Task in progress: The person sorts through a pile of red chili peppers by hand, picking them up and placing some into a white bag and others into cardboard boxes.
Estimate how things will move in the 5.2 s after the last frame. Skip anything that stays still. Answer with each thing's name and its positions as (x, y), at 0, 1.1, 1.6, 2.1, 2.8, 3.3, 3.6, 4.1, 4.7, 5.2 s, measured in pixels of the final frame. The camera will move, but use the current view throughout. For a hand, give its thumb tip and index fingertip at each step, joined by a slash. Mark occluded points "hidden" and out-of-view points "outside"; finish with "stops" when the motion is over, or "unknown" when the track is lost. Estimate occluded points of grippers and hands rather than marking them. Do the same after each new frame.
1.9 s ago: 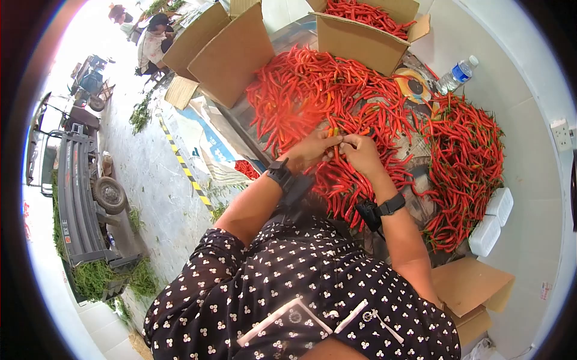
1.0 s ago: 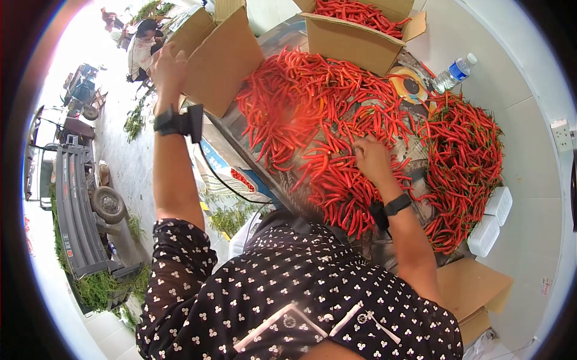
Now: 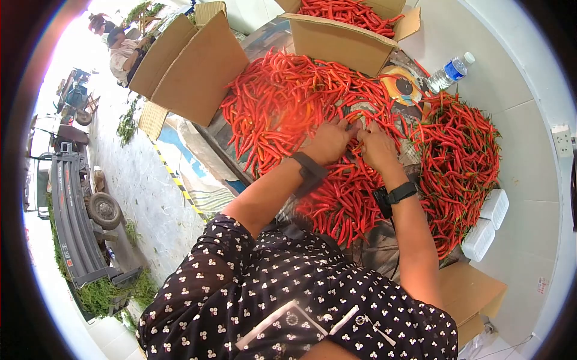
small bunch of red chilies: hidden (336, 131) (324, 142) (138, 39) hidden hidden hidden hidden hidden hidden
orange chili pepper: hidden hidden hidden hidden (329, 171) (312, 162) (173, 48) hidden hidden hidden
left hand: (348, 140)/(357, 124) (341, 141)/(341, 138) (329, 151)/(335, 149) (152, 39)/(149, 45) (334, 177)/(339, 171) (309, 145)/(319, 143) (163, 47)/(162, 42) (297, 119)/(297, 115) (306, 109)/(303, 105) (308, 119)/(307, 121)
right hand: (367, 142)/(364, 133) (358, 120)/(356, 120) (332, 145)/(331, 142) (329, 150)/(326, 148) (345, 161)/(335, 162) (348, 163)/(343, 164) (352, 164)/(347, 165) stops

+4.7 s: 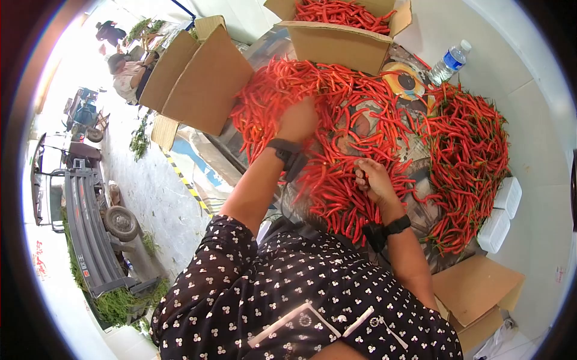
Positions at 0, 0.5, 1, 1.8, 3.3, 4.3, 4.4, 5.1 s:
handful of red chilies: hidden hidden hidden hidden (373, 127) (356, 131) (344, 136) (316, 138)
left hand: (312, 112)/(308, 108) (314, 122)/(314, 124) (293, 126)/(292, 134) (314, 129)/(306, 127) (287, 149)/(286, 143) (297, 130)/(291, 128) (299, 130)/(294, 125) (296, 143)/(294, 139)
right hand: (361, 161)/(357, 163) (359, 164)/(356, 166) (353, 165)/(351, 164) (332, 143)/(333, 134) (374, 112)/(369, 115) (351, 116)/(348, 118) (338, 124)/(337, 124) (304, 121)/(308, 125)

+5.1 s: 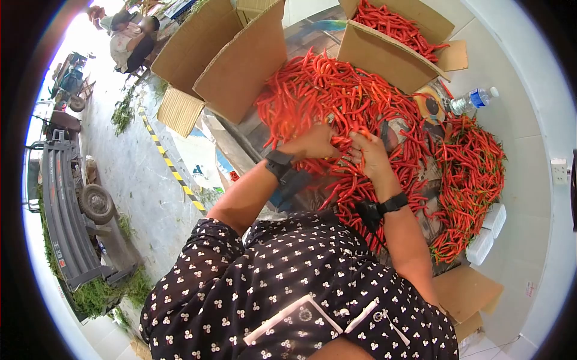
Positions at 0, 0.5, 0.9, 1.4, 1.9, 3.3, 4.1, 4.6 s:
handful of red chilies: (362, 151) (376, 154) (372, 159) (353, 146) hidden (335, 153) hidden hidden
handful of red chilies: (339, 141) hidden hidden hidden (285, 99) (317, 127) hidden hidden
left hand: (335, 150)/(332, 144) (324, 122)/(317, 122) (324, 126)/(320, 125) (330, 130)/(328, 127) (292, 104)/(291, 108) (327, 137)/(328, 137) (213, 196)/(206, 188) (280, 160)/(277, 148)
right hand: (354, 131)/(356, 136) (367, 152)/(370, 156) (364, 160)/(365, 158) (349, 149)/(350, 144) (341, 143)/(339, 137) (330, 134)/(319, 133) (230, 212)/(229, 202) (316, 196)/(313, 183)

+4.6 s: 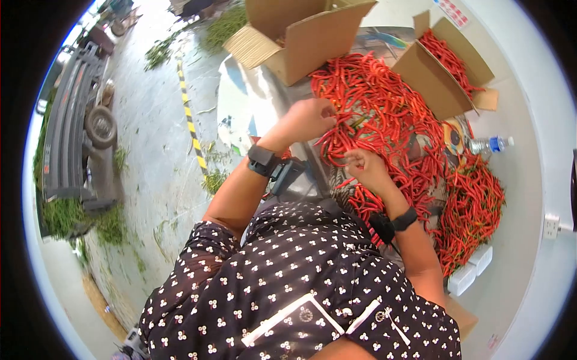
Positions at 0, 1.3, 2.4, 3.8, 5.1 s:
left hand: (333, 119)/(331, 111) (344, 201)/(344, 202) (382, 176)/(389, 168) outside (390, 154)/(384, 150)
right hand: (347, 168)/(345, 156) (369, 242)/(363, 233) (386, 185)/(393, 176) (397, 176)/(390, 176) (376, 200)/(380, 199)

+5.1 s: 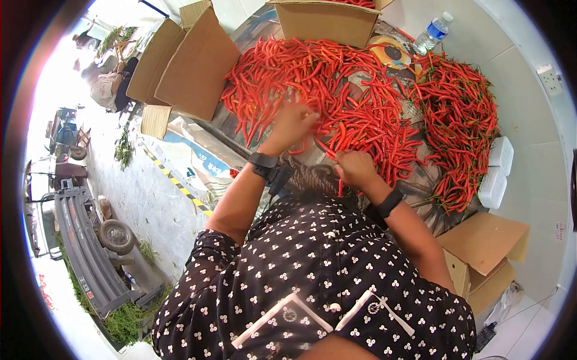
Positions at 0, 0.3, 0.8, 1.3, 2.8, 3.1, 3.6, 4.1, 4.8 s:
small bunch of red chili pieces: hidden hidden hidden hidden hidden hidden (383, 164) (374, 171) (344, 131)
left hand: (316, 118)/(310, 118) (341, 131)/(340, 125) (359, 139)/(360, 135) (313, 88)/(314, 87) (288, 94)/(292, 92) (168, 42)/(163, 35) (313, 98)/(317, 93) (329, 121)/(325, 113) (305, 118)/(305, 118)
right hand: (338, 167)/(343, 163) (338, 175)/(341, 170) (376, 173)/(374, 172) (373, 160)/(371, 160) (374, 163)/(375, 165) (375, 163)/(376, 166) (373, 164)/(371, 161) (368, 171)/(365, 164) (338, 135)/(345, 130)

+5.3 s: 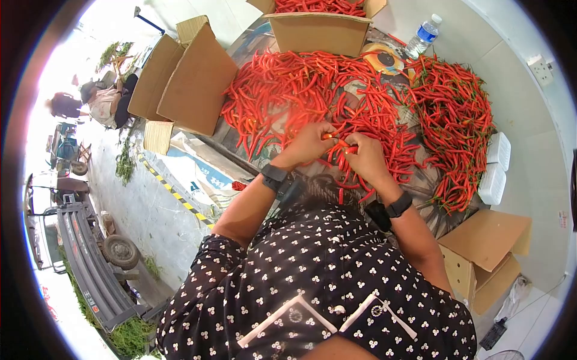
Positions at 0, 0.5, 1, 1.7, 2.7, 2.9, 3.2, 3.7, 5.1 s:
small bunch of red chili pieces: (350, 148) (348, 151) (353, 149) (352, 150) (365, 155) (344, 157) (365, 153) (399, 147) (373, 154)
small orange-red chilies: (327, 136) (323, 138) (320, 136) (321, 137) hidden hidden hidden hidden (348, 143)
left hand: (334, 140)/(337, 134) (331, 144)/(332, 141) (333, 140)/(335, 138) (333, 142)/(334, 143) (325, 143)/(320, 148) (331, 146)/(327, 145) (330, 153)/(327, 148) (341, 144)/(337, 142) (358, 156)/(356, 153)
right hand: (347, 150)/(348, 142) (351, 151)/(347, 141) (346, 153)/(345, 147) (347, 155)/(345, 146) (363, 146)/(359, 147) (345, 160)/(345, 153) (348, 167)/(346, 160) (393, 148)/(392, 147) (362, 157)/(369, 155)

